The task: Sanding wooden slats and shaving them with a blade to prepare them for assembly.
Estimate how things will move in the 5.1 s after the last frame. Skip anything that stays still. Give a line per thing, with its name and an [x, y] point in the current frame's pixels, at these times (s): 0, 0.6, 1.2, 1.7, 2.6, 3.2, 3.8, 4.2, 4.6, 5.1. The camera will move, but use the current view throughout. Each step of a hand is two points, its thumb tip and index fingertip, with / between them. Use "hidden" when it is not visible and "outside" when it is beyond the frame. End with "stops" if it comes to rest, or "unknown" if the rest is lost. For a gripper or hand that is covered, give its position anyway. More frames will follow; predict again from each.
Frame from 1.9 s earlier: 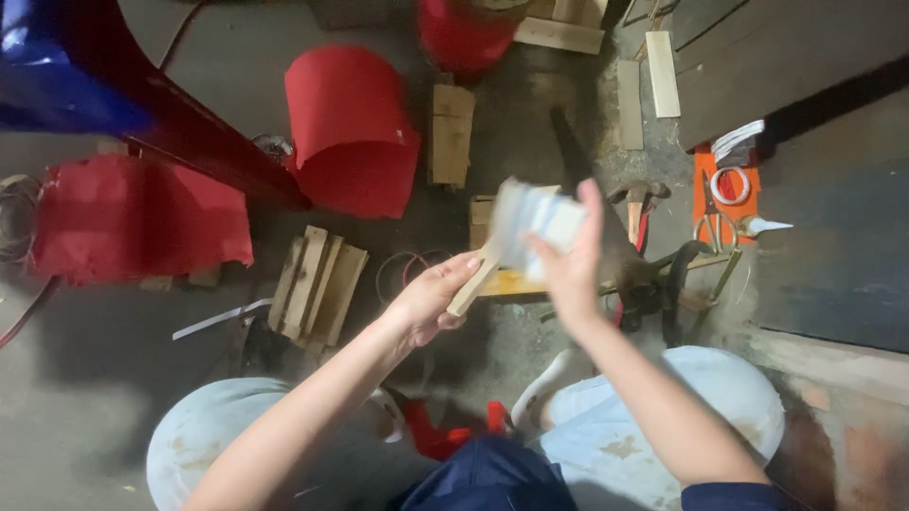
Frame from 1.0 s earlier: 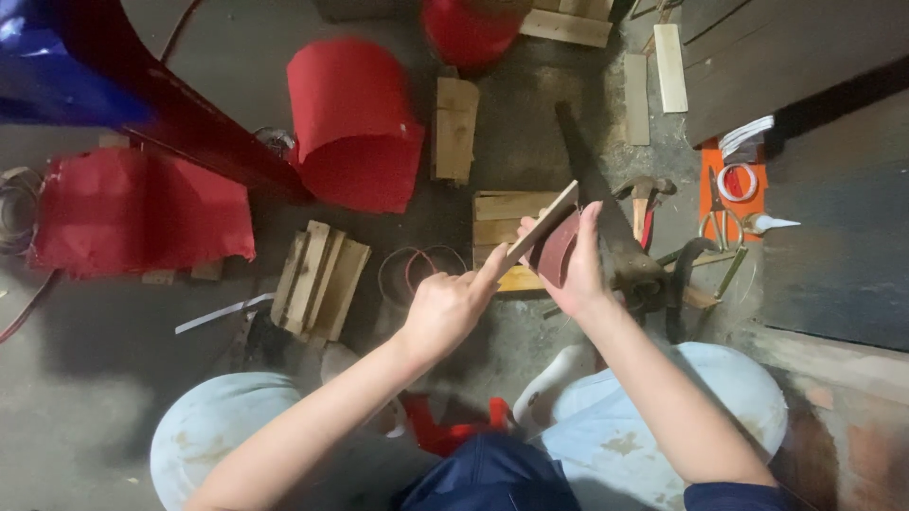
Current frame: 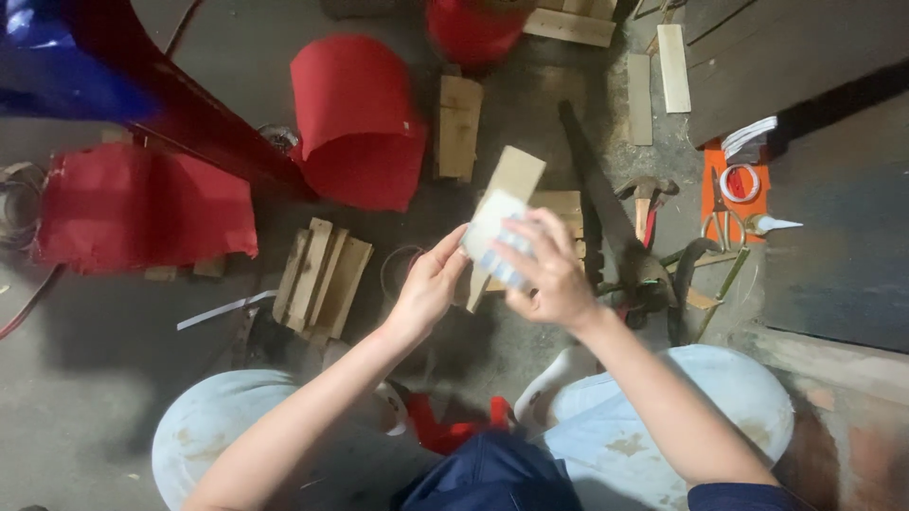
thin pale wooden slat: [501, 206] [504, 233] [520, 236] [511, 243] [507, 235] [500, 246] [496, 257] [494, 228] [490, 243] [498, 216]
piece of sandpaper: [501, 238] [508, 233] [503, 242] [558, 193] [495, 242] [543, 202] [524, 214] [536, 205] [537, 204] [623, 170]
left hand: [472, 247]/[480, 223] [475, 257]/[492, 259] [480, 270]/[498, 279] [483, 261]/[498, 275] [474, 259]/[482, 275] [479, 256]/[481, 281] [480, 269]/[479, 289] [485, 261]/[484, 249] [470, 252]/[486, 237] [481, 273]/[471, 230]
right hand: [510, 274]/[495, 237] [508, 291]/[508, 238] [499, 282]/[502, 249] [534, 244]/[545, 199] [492, 281]/[504, 232] [518, 260]/[532, 213] [531, 263]/[535, 213] [535, 244]/[536, 207] [531, 248]/[523, 219] [624, 210]/[623, 186]

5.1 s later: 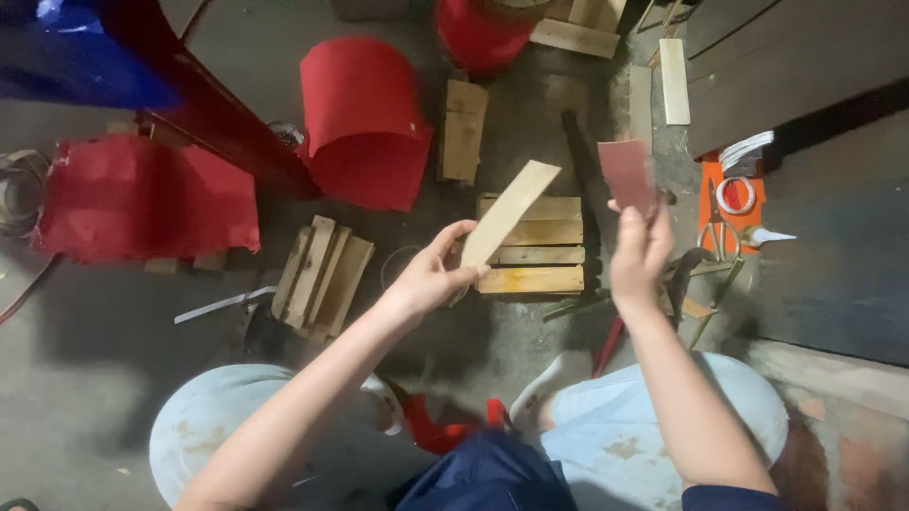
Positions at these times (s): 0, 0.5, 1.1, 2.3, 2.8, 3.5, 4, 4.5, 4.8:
thin pale wooden slat: [504, 217] [501, 239] [492, 240] [417, 168] [435, 171] [441, 194] [458, 208] [479, 213] [480, 235]
piece of sandpaper: [628, 176] [552, 195] [545, 222] [395, 294] [411, 325] stops
curved hooked blade (billhook): [675, 295] [675, 295] [675, 295] [675, 295] [675, 295] [672, 314] [677, 317] [871, 413] [799, 262]
left hand: [486, 273]/[477, 231] [489, 299]/[481, 243] [479, 265]/[478, 233] [417, 217]/[412, 161] [444, 244]/[428, 182] [438, 245]/[433, 199] [440, 210]/[443, 219] [471, 233]/[481, 220] [456, 233]/[489, 253]
right hand: [628, 215]/[627, 192] [547, 240]/[536, 222] [547, 241]/[532, 224] [382, 311]/[396, 292] [538, 269]/[538, 258] [659, 363]/[678, 354] [700, 346]/[713, 351] [811, 433]/[808, 453] [719, 349]/[704, 335]

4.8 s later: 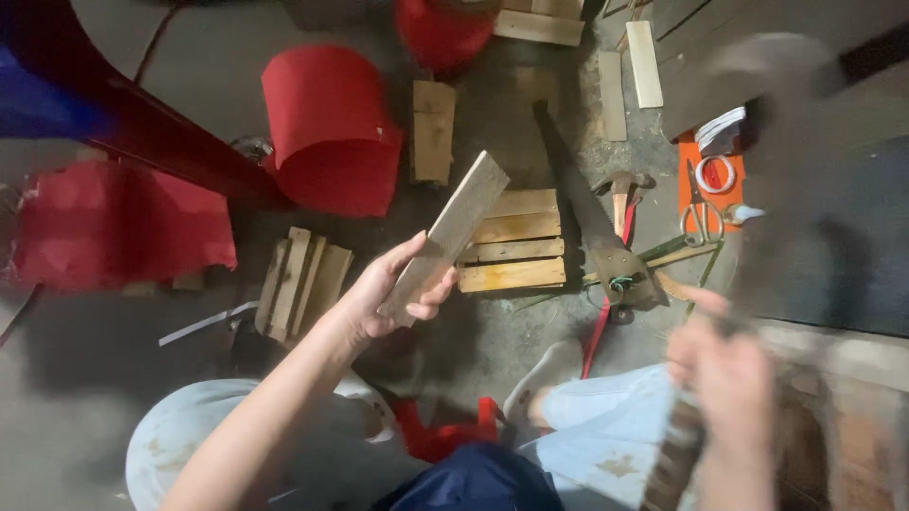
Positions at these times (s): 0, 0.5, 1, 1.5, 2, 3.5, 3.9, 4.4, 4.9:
thin pale wooden slat: [449, 236] [432, 251] [434, 260] [431, 275] [429, 275] [424, 269] [443, 248] [447, 241] [428, 263]
curved hooked blade (billhook): [760, 241] [406, 298] [409, 300] [466, 275] [508, 253] [526, 236] [435, 285] [444, 286] [432, 291]
left hand: [424, 236]/[461, 253] [418, 273]/[438, 252] [422, 271]/[443, 265] [422, 273]/[430, 280] [410, 277]/[427, 267] [408, 270]/[424, 256] [419, 268]/[426, 250] [413, 265]/[424, 242] [415, 266]/[412, 280]
right hand: [696, 332]/[681, 320] [443, 377]/[465, 338] [458, 376]/[474, 341] [482, 348]/[499, 318] [512, 322]/[522, 301] [528, 307]/[541, 282] [468, 358]/[484, 325] [478, 365]/[495, 326] [470, 368]/[487, 328]

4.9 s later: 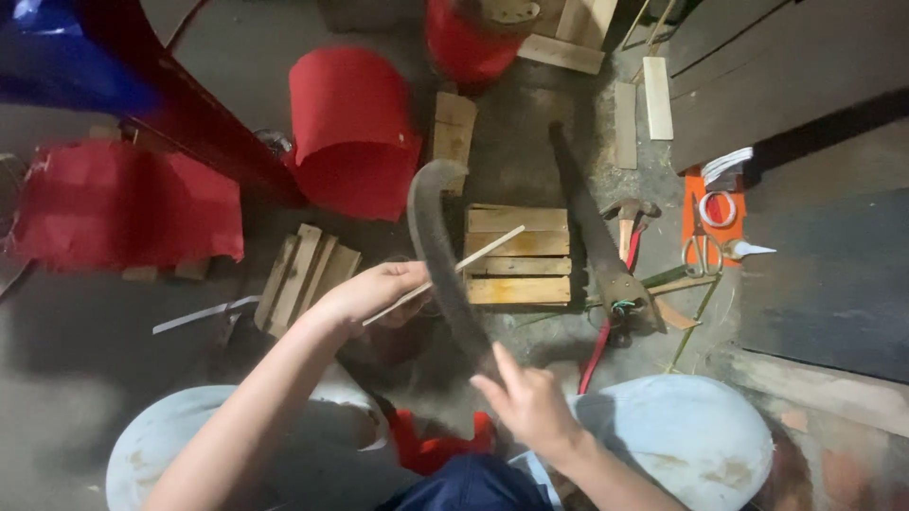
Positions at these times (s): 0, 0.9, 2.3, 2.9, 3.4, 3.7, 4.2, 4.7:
thin pale wooden slat: [449, 273] [443, 248] [443, 272] [439, 271] [441, 275] [433, 271] stops
curved hooked blade (billhook): [456, 301] [453, 277] [475, 275] [457, 285] [473, 275] [582, 226] [472, 273] [481, 272]
left hand: [436, 275]/[432, 288] [428, 246]/[445, 228] [446, 269]/[455, 289] [445, 274]/[428, 294] [437, 262]/[451, 259] [424, 269]/[440, 260] [431, 256]/[445, 244] [421, 258]/[439, 250]
right hand: [480, 382]/[500, 342] [486, 354]/[494, 322] [503, 346]/[507, 306] [500, 360]/[501, 317] [507, 350]/[510, 310] [575, 296]/[589, 253] [503, 347]/[505, 311] [510, 351]/[513, 308]

